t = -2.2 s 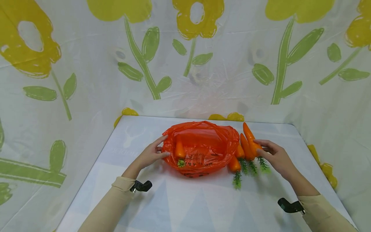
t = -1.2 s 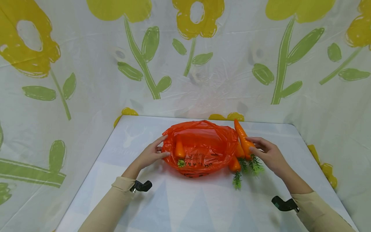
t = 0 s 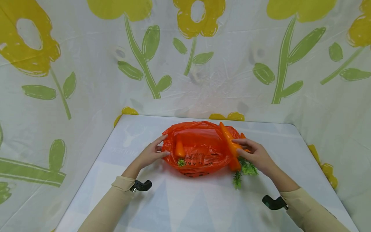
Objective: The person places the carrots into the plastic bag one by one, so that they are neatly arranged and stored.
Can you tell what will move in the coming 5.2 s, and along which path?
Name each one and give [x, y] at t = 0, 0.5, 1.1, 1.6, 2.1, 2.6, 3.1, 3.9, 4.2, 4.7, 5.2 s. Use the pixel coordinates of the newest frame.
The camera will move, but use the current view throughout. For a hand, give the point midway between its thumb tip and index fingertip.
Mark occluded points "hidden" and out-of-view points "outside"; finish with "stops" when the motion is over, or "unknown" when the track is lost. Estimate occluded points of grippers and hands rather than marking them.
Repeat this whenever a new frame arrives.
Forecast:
orange toy carrot with green leaves: [231, 142] [224, 143] [217, 145] [209, 146] [204, 146] [201, 144] [196, 143] [191, 145] [190, 145] [187, 146] [186, 148]
right hand: [233, 146] [228, 148] [219, 150] [211, 150] [204, 148] [200, 145] [196, 145] [190, 143] [188, 144] [184, 149] [184, 151]

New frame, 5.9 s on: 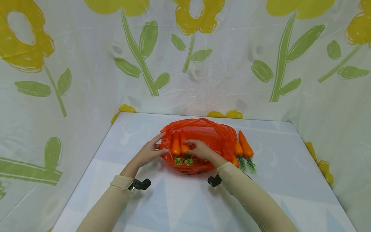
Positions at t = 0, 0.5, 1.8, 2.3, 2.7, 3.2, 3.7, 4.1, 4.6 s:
right hand: [182, 148] [183, 148] [191, 148] [196, 146] [200, 146] [206, 144] [211, 143] [218, 140] [228, 137]

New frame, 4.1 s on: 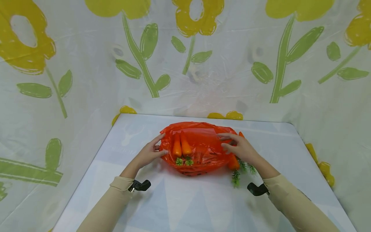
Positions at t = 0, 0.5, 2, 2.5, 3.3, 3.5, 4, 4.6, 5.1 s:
orange toy carrot with green leaves: [242, 137] [242, 137] [242, 137] [244, 147] [244, 146] [245, 146] [251, 148] stops
right hand: [218, 141] [228, 138] [247, 144] [245, 149] [244, 152] [246, 152] [252, 153] stops

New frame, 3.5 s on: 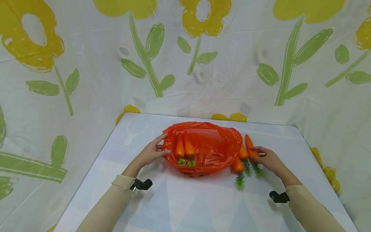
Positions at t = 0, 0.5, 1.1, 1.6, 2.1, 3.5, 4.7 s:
orange toy carrot with green leaves: [251, 149] [257, 151] [258, 151] [259, 150] [259, 149] [255, 144] [251, 138]
right hand: [250, 154] [256, 155] [257, 155] [258, 155] [259, 154] [255, 148] [252, 142]

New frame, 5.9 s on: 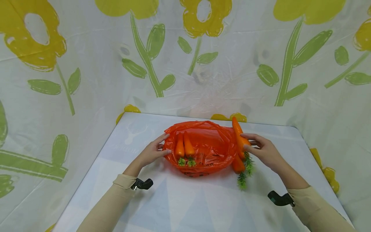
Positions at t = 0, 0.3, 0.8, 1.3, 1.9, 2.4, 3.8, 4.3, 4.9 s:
orange toy carrot with green leaves: [239, 135] [235, 135] [229, 138] [220, 140] [213, 143] [208, 144] [200, 143] [200, 141] [196, 144]
right hand: [241, 141] [237, 141] [230, 142] [221, 145] [213, 148] [208, 147] [199, 142] [197, 140] [194, 145]

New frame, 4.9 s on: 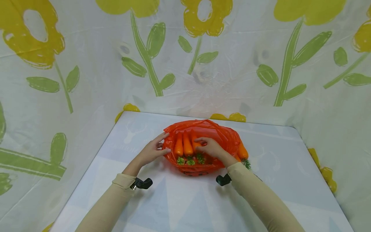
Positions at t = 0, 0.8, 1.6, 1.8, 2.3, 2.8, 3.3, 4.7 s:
right hand: [193, 145] [193, 149] [193, 148] [193, 148] [196, 146] [203, 145] [209, 143] [232, 133]

